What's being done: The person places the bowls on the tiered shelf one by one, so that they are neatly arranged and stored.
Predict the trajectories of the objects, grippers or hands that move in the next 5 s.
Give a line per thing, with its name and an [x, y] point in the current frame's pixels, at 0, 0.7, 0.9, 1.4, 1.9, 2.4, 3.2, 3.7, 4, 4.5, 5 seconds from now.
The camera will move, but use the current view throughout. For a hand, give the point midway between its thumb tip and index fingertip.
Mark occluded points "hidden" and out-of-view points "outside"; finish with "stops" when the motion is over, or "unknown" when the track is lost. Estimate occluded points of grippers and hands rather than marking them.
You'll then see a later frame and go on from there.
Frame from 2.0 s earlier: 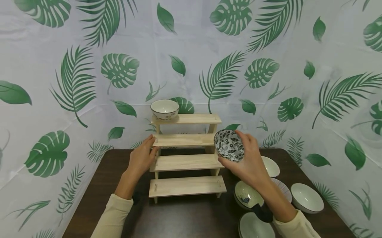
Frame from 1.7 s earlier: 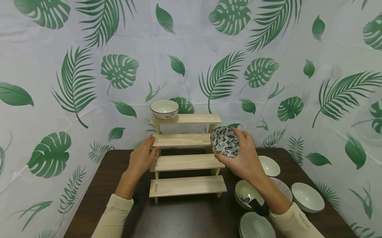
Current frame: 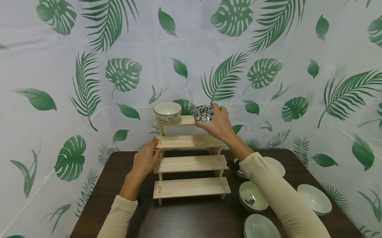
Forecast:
black floral patterned bowl with pink outside: [204, 114] [195, 105] [196, 105] [196, 107] [199, 110] [199, 111] [202, 113] stops
right hand: [205, 112] [198, 103] [198, 103] [199, 104] [203, 107] [202, 108] [209, 114] [212, 119] [213, 123] [215, 128] [221, 135]

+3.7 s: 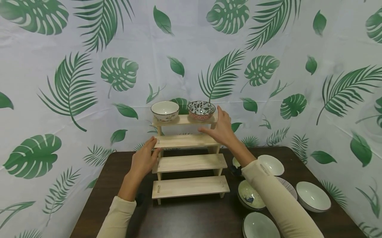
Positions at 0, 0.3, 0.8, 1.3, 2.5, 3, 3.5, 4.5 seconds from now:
right hand: [211, 117] [211, 120] [213, 125] [220, 132] [235, 143] [238, 149] [240, 156] [243, 167]

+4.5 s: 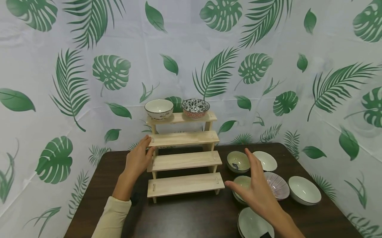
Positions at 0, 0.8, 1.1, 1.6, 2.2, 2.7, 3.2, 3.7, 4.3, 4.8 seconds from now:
right hand: [237, 164] [242, 176] [242, 180] [245, 192] [246, 200] [247, 208] [256, 210] [256, 217] [251, 221] [251, 222]

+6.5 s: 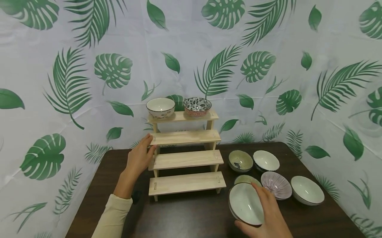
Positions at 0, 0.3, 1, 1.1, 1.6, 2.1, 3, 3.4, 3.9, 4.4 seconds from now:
white bowl with dark rim: [247, 204] [241, 194] [225, 175] [222, 173] [210, 162] [201, 154] [189, 146] [187, 142] [182, 137] [174, 133]
right hand: [243, 198] [237, 188] [223, 171] [221, 169] [210, 158] [199, 151] [189, 144] [187, 139] [182, 134] [174, 131]

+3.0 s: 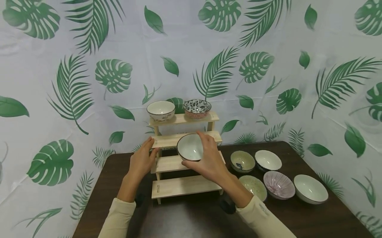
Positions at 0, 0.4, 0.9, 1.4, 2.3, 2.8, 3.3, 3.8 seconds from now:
white bowl with dark rim: [191, 148] [188, 144] [183, 139] [176, 136] [170, 136] [167, 135] stops
right hand: [190, 146] [188, 141] [183, 136] [176, 133] [171, 133] [168, 132] [164, 132] [164, 134]

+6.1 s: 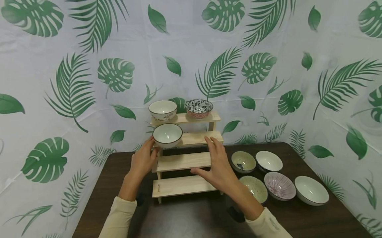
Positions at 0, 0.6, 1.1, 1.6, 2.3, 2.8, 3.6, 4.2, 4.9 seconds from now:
right hand: [199, 153] [216, 159] [233, 160] [250, 160] [264, 164] [272, 166] [287, 170] [298, 173] [309, 178]

